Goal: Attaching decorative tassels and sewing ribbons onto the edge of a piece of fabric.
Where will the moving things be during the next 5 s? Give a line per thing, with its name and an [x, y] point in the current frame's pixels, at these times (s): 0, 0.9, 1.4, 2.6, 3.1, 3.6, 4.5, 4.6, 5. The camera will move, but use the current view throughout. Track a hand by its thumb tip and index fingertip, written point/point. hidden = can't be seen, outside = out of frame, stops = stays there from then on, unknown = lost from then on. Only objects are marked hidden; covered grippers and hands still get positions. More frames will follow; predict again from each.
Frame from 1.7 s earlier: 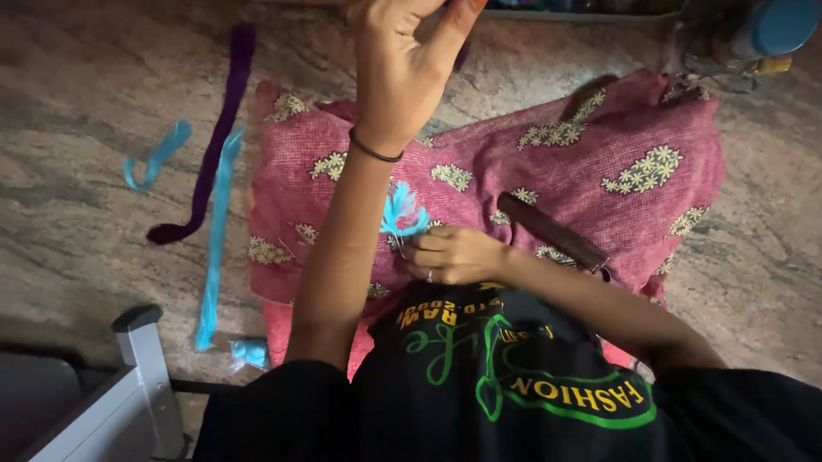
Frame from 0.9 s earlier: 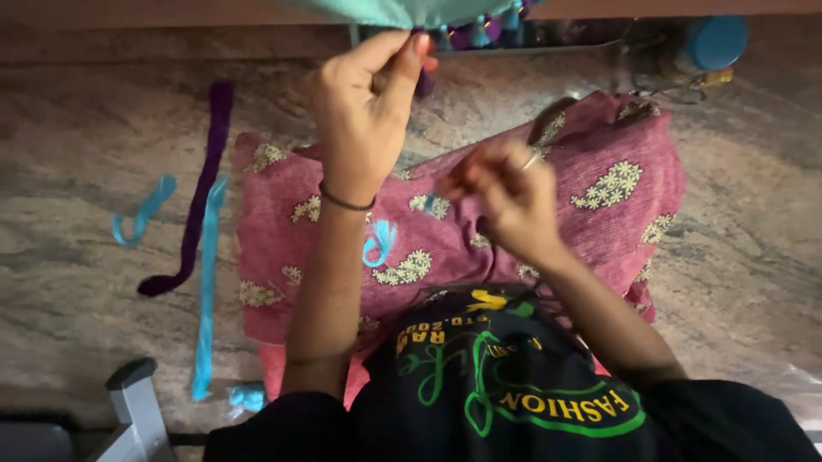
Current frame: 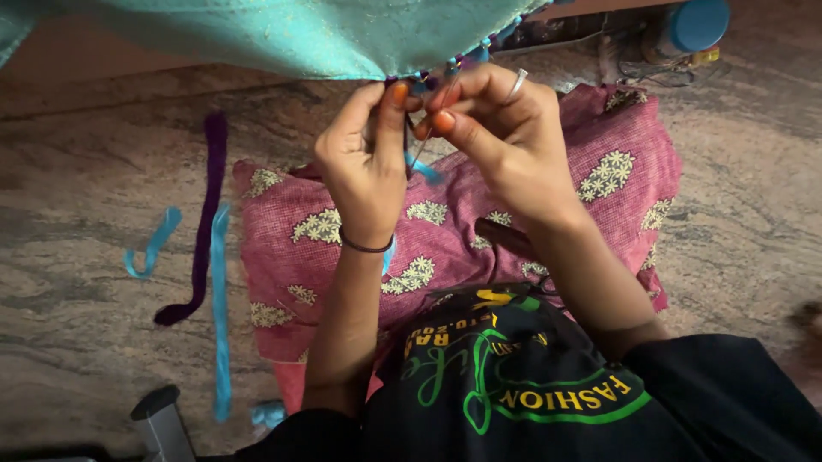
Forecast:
turquoise fabric with tassels: [321, 33] [340, 39] [371, 49] [365, 46] [355, 39] [368, 1] outside stops
needle with light blue thread: [421, 167] [451, 171] hidden hidden hidden hidden hidden hidden hidden
left hand: [398, 90]/[406, 84] [418, 97]/[404, 92] [438, 122]/[426, 115] [435, 131]/[435, 127] [438, 132]/[441, 130] [428, 126]/[425, 135] [418, 125]/[418, 133] [421, 125]/[421, 137] [425, 122]/[422, 132]
right hand: [441, 120]/[443, 107] [494, 146]/[496, 135] [451, 110]/[437, 107] [438, 121]/[438, 122] [435, 119]/[433, 118] [425, 119]/[419, 121] [425, 116]/[412, 101] [429, 119]/[413, 103] [432, 115]/[423, 108]

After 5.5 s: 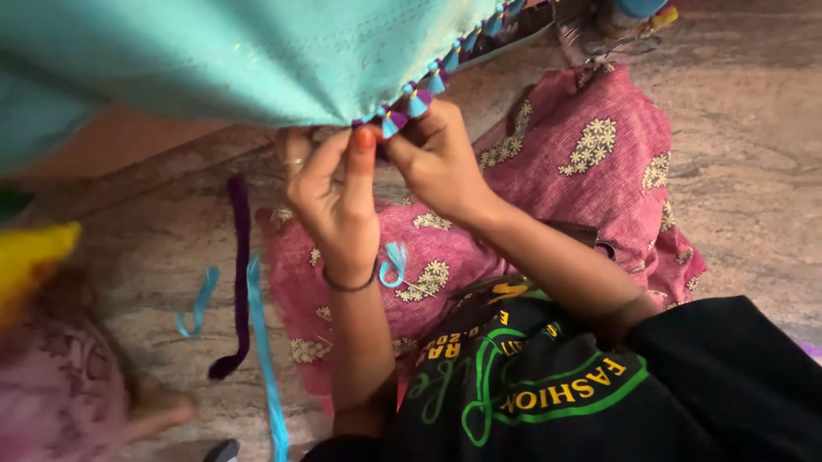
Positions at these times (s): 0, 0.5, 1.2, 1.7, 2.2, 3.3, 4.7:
turquoise fabric with tassels: [257, 58] [207, 66] [197, 57] [203, 65] [215, 62] [197, 6] [183, 93]
left hand: [368, 134]/[375, 138] [382, 115]/[386, 115] [381, 130]/[391, 133] [383, 128]/[395, 137] [385, 130]/[393, 135] [388, 137]/[387, 123] [417, 147]/[420, 127]
right hand: [377, 131]/[368, 127] [391, 106]/[385, 102] [391, 121]/[383, 106] [389, 125]/[383, 116] [394, 114]/[385, 108] [376, 116]/[371, 107] [459, 92]/[453, 91]

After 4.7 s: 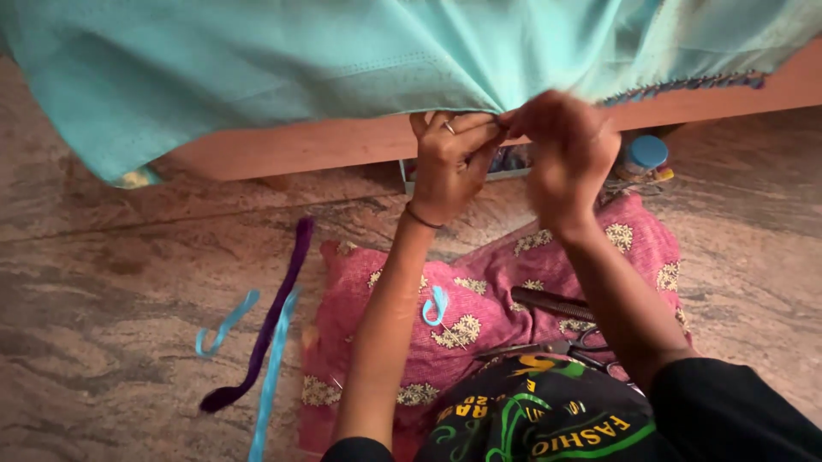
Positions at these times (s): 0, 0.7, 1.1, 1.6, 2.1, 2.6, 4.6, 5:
turquoise fabric with tassels: [372, 62] [381, 58] [394, 59] [385, 74] [379, 93] [389, 98] hidden [148, 168]
needle with light blue thread: hidden [525, 129] [540, 136] [549, 144] [503, 150] [495, 160] hidden [447, 132]
needle with light blue thread: [435, 305] [435, 305] [435, 305] [435, 305] [435, 305] [435, 305] [435, 305] [451, 281]
left hand: [501, 135]/[508, 122] [508, 146]/[515, 134] [516, 145]/[522, 132] [515, 147]/[525, 138] [491, 154]/[491, 148] [488, 145]/[491, 138] unknown
right hand: [551, 86]/[545, 88] [554, 100]/[547, 94] [563, 104]/[562, 93] [622, 136]/[610, 131] [582, 102]/[569, 100] [552, 129]/[542, 119] [453, 329]/[434, 326] [467, 279]/[461, 277]

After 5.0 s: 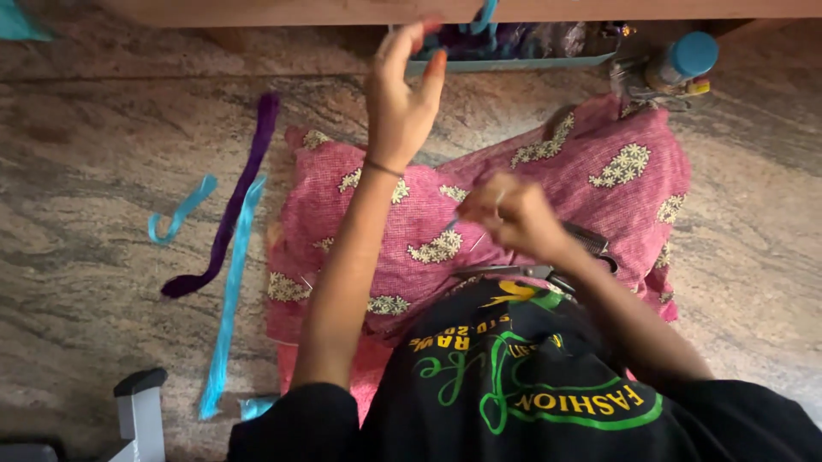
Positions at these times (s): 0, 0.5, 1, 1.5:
needle with light blue thread: [455, 221] [545, 167] [570, 158] [581, 140]
left hand: [446, 53]/[434, 24] [523, 151]/[521, 135] [499, 143]/[499, 135] [487, 132]/[485, 119]
right hand: [470, 217]/[464, 215] [561, 106]/[563, 94] [572, 102]/[574, 94] [575, 102]/[575, 96]

